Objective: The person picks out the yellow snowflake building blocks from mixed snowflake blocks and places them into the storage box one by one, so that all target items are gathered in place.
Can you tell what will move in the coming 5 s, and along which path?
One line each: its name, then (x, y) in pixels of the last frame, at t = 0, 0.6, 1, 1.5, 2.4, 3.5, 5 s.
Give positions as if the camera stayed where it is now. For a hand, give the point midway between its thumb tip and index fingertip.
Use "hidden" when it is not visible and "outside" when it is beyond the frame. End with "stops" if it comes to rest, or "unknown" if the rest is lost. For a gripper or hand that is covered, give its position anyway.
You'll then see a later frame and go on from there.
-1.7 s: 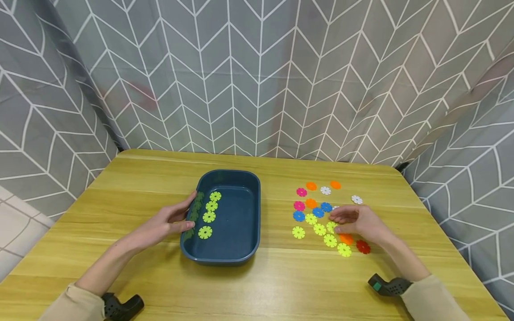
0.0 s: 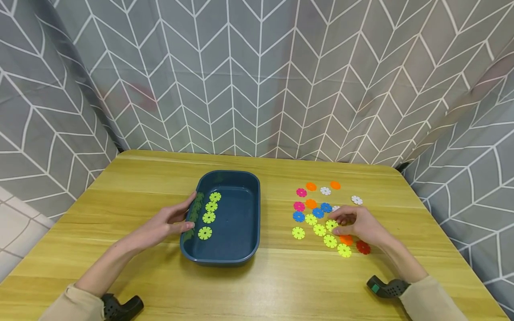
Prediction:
yellow snowflake block: (331, 226) (331, 224) (329, 223) (328, 222) (321, 219) (295, 219) (254, 216)
right hand: (330, 228) (330, 227) (331, 225) (330, 222) (324, 221) (297, 221) (256, 215)

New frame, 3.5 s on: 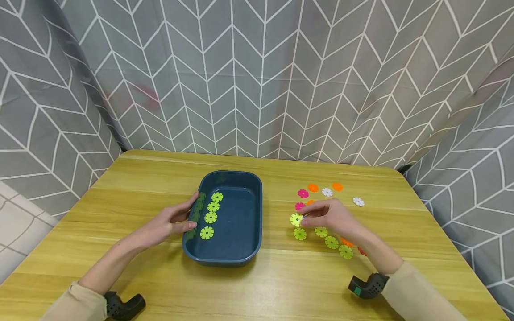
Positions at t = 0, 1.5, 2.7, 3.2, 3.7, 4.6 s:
yellow snowflake block: (296, 219) (256, 216) (214, 222) (204, 231) (200, 236) (201, 246)
right hand: (299, 222) (258, 215) (214, 220) (203, 229) (200, 233) (201, 244)

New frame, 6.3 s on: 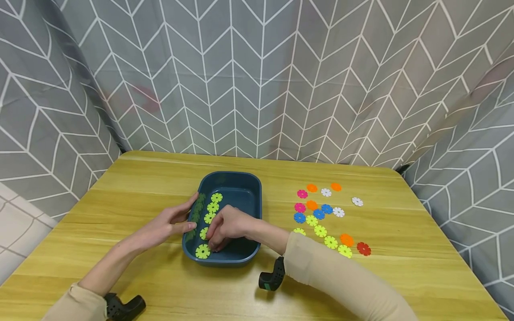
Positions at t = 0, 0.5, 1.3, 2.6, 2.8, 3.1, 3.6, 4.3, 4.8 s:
right hand: (204, 246) (205, 245) (210, 235) (292, 211) (300, 213) (314, 216) (323, 224) (322, 229) (319, 231)

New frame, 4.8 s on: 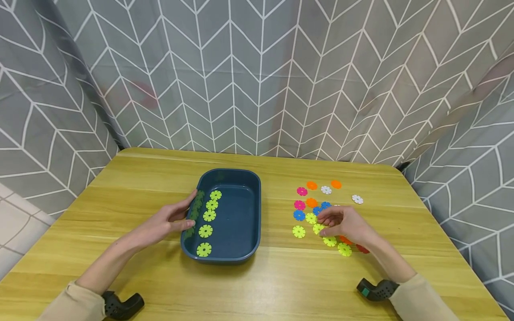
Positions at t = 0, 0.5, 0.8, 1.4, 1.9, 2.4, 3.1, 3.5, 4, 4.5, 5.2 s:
yellow snowflake block: (319, 229) (318, 229) (318, 228) (318, 227) (318, 226) (318, 225) (317, 224) (317, 223) (309, 218) (293, 211) (280, 201)
right hand: (318, 229) (316, 231) (315, 230) (317, 229) (316, 227) (316, 226) (314, 229) (314, 227) (308, 221) (292, 213) (279, 202)

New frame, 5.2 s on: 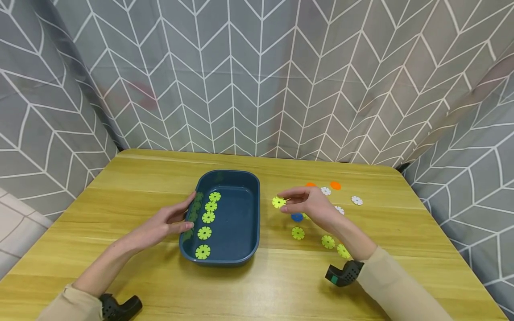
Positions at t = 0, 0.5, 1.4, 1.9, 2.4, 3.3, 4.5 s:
yellow snowflake block: (279, 202) (268, 194) (241, 188) (230, 185) (229, 184) (225, 189) (230, 196)
right hand: (278, 203) (267, 196) (239, 188) (230, 183) (229, 182) (223, 186) (227, 190)

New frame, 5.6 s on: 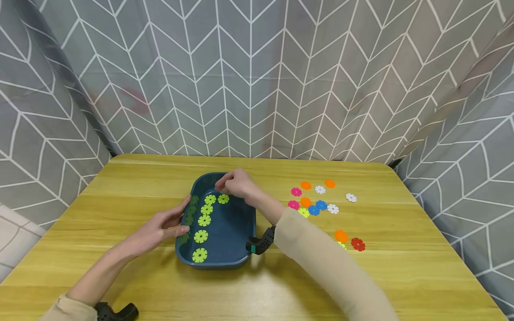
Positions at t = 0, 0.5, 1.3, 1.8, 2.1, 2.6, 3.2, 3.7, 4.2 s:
right hand: (217, 188) (230, 192) (297, 201) (306, 209) (307, 210) (306, 210) (301, 213) stops

